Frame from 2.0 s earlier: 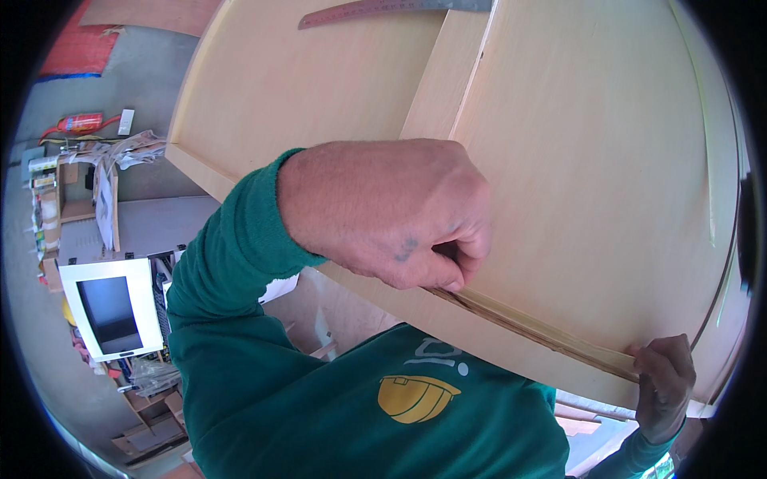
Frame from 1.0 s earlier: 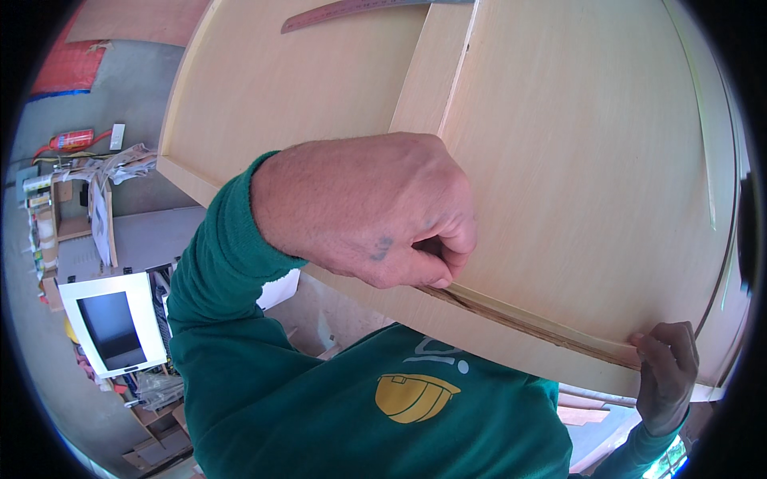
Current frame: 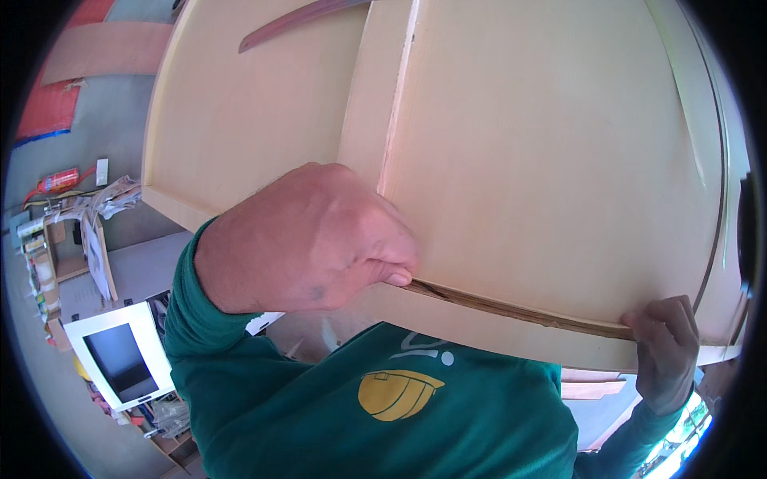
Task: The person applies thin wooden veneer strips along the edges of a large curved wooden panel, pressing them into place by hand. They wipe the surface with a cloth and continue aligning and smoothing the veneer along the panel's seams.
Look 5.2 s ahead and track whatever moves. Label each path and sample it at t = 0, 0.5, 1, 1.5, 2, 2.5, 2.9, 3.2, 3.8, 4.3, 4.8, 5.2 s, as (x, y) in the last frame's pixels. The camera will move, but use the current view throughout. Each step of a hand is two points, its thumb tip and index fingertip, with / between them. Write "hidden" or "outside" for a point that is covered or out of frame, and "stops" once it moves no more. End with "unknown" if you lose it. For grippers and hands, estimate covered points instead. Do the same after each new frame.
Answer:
thin wood veneer strip: (518, 307) (518, 308) (516, 318) (518, 324) (519, 312) (543, 360) (517, 389) (495, 357) (540, 330) (589, 349) (608, 340) (606, 344)
left hand: (387, 278)/(386, 273) (384, 271)/(387, 266) (368, 280)/(388, 271) (377, 288)/(381, 280) (354, 298)/(386, 275) (183, 198)/(151, 142) (192, 180)/(162, 135) (306, 335)/(310, 267) (439, 310)/(457, 293) (520, 359)/(542, 333) (548, 344)/(569, 330) (552, 345)/(567, 329)
right hand: (637, 330)/(637, 321) (637, 333)/(638, 324) (639, 342)/(640, 331) (643, 352)/(644, 341) (646, 341)/(646, 332) (653, 357)/(648, 342) (655, 371)/(657, 355) (637, 359)/(643, 333) (635, 348)/(630, 327) (656, 357)/(653, 344) (670, 351)/(670, 344) (666, 362)/(661, 352)

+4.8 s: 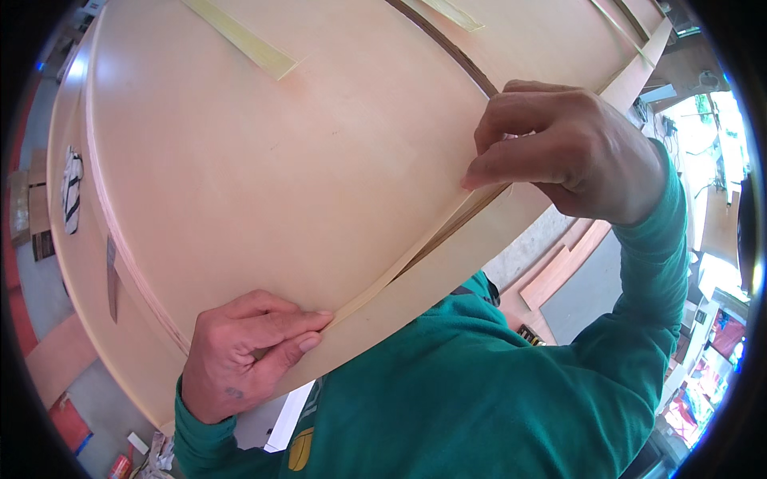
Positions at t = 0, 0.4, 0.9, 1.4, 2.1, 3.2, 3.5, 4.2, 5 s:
thin wood veneer strip: (401, 261) (408, 264) (405, 269) (413, 265) (402, 265) (415, 219) (356, 239) (260, 273) (260, 273)
left hand: (312, 339)/(319, 313) (312, 338)/(319, 313) (311, 341)/(325, 316) (339, 331)/(362, 298) (372, 297)/(383, 260) (446, 212)/(444, 197) (448, 203)/(446, 194) (216, 323)/(212, 311) (352, 319)/(369, 338)
right hand: (507, 167)/(478, 174) (534, 172)/(487, 189) (534, 179)/(490, 191) (515, 236)/(481, 213) (543, 162)/(486, 154) (465, 261)/(437, 239) (462, 256)/(438, 222) (466, 186)/(437, 209) (395, 253)/(420, 265)

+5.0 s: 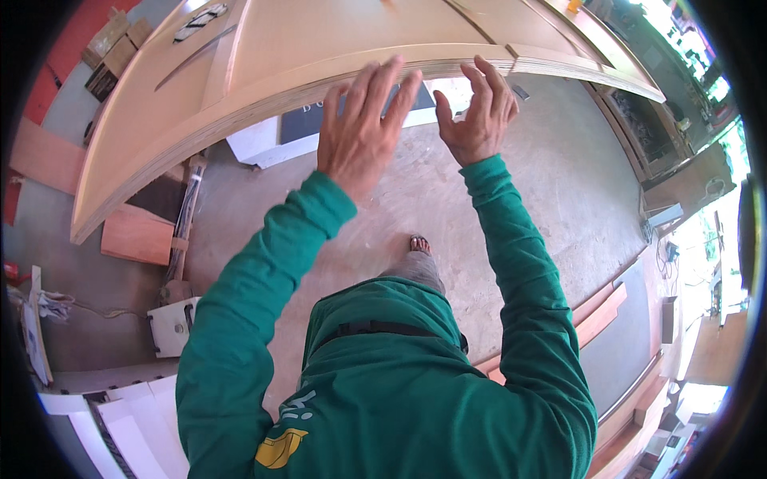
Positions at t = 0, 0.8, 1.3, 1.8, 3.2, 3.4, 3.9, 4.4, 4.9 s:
pale yellow veneer strip: (456, 6) (456, 6) (456, 6) (456, 6) (456, 6) outside outside outside outside
left hand: (391, 118)/(418, 78) (417, 68)/(426, 53) (412, 72)/(418, 54) (286, 124)/(286, 75) (338, 287)/(331, 290) (327, 293)/(323, 299) (320, 296)/(318, 298) (307, 289)/(303, 292) (308, 282)/(304, 287)
right hand: (441, 93)/(462, 65) (450, 72)/(441, 49) (449, 73)/(436, 45) (365, 93)/(342, 62) (460, 21)/(486, 25) (459, 22)/(477, 26) (497, 22)/(508, 26) (503, 16)/(521, 33) (421, 7)/(444, 0)

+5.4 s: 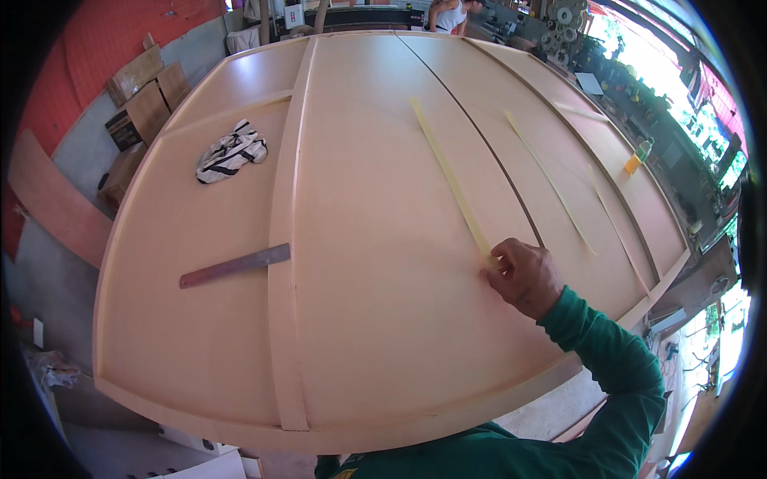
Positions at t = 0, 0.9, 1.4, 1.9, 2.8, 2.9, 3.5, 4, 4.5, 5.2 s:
pale yellow veneer strip: (453, 182) (400, 76) stops
black and white striped cloth: (231, 152) (231, 152) (231, 152) (231, 152) hidden hidden (419, 356) (388, 358) (424, 351) (425, 343)
left hand: (332, 424)/(326, 425) (348, 467)/(344, 472) outside (190, 434)/(179, 425) (223, 454)/(220, 423) (237, 478)/(229, 431) (254, 474)/(255, 443) (265, 474)/(255, 438) (269, 469)/(263, 442) (248, 466)/(239, 435)
right hand: (487, 273)/(499, 253) (409, 100)/(431, 98) (419, 135)/(429, 125) (323, 163)/(312, 146) (375, 218)/(357, 189) (470, 259)/(450, 222) (416, 421)/(393, 398) (363, 438)/(331, 425) (429, 421)/(387, 417) (400, 429)/(373, 419)

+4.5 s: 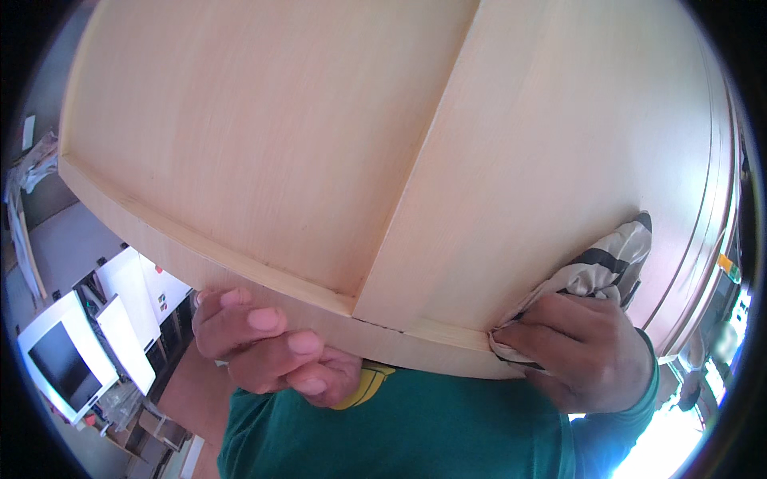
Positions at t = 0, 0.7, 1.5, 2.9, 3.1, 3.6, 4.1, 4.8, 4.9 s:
black and white striped cloth: (593, 273) (596, 261) (589, 235) (574, 200) (589, 247) (642, 339) (535, 187) (462, 246) (426, 220)
left hand: (307, 389)/(306, 340) (268, 384)/(259, 321) (304, 369)/(265, 363) (313, 238)/(300, 201) (273, 264)/(238, 219) unknown
right hand: (535, 357)/(505, 332) (507, 354)/(491, 330) (527, 360)/(500, 334) (503, 278)/(499, 258) (519, 335)/(517, 312) (659, 372)/(661, 341) (621, 386)/(636, 372) (610, 373)/(619, 368) (611, 370)/(620, 362)

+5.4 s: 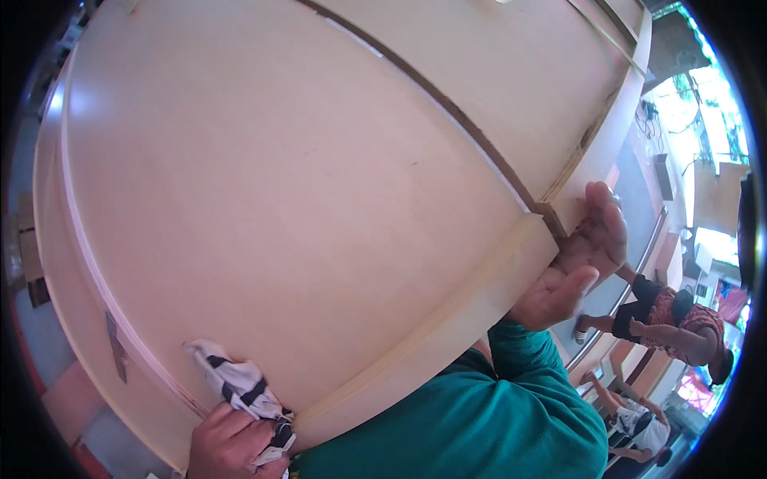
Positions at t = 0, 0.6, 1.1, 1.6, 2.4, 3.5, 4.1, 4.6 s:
black and white striped cloth: (246, 395) (588, 234) (610, 200) (600, 220) (592, 221) (569, 220) (572, 236) (577, 280)
left hand: (281, 448)/(277, 425) (601, 305)/(604, 261) (614, 261)/(616, 227) (599, 284)/(616, 232) (603, 267)/(598, 215) (602, 238)/(597, 208) (608, 260)/(606, 234) (582, 296)/(599, 247)
right hand: (599, 281)/(611, 202) (675, 231)/(669, 190) (661, 225)/(663, 195) (677, 257)/(679, 204) (668, 229)/(684, 209) (601, 239)/(615, 230) (600, 263)/(611, 263) (605, 261)/(612, 254)

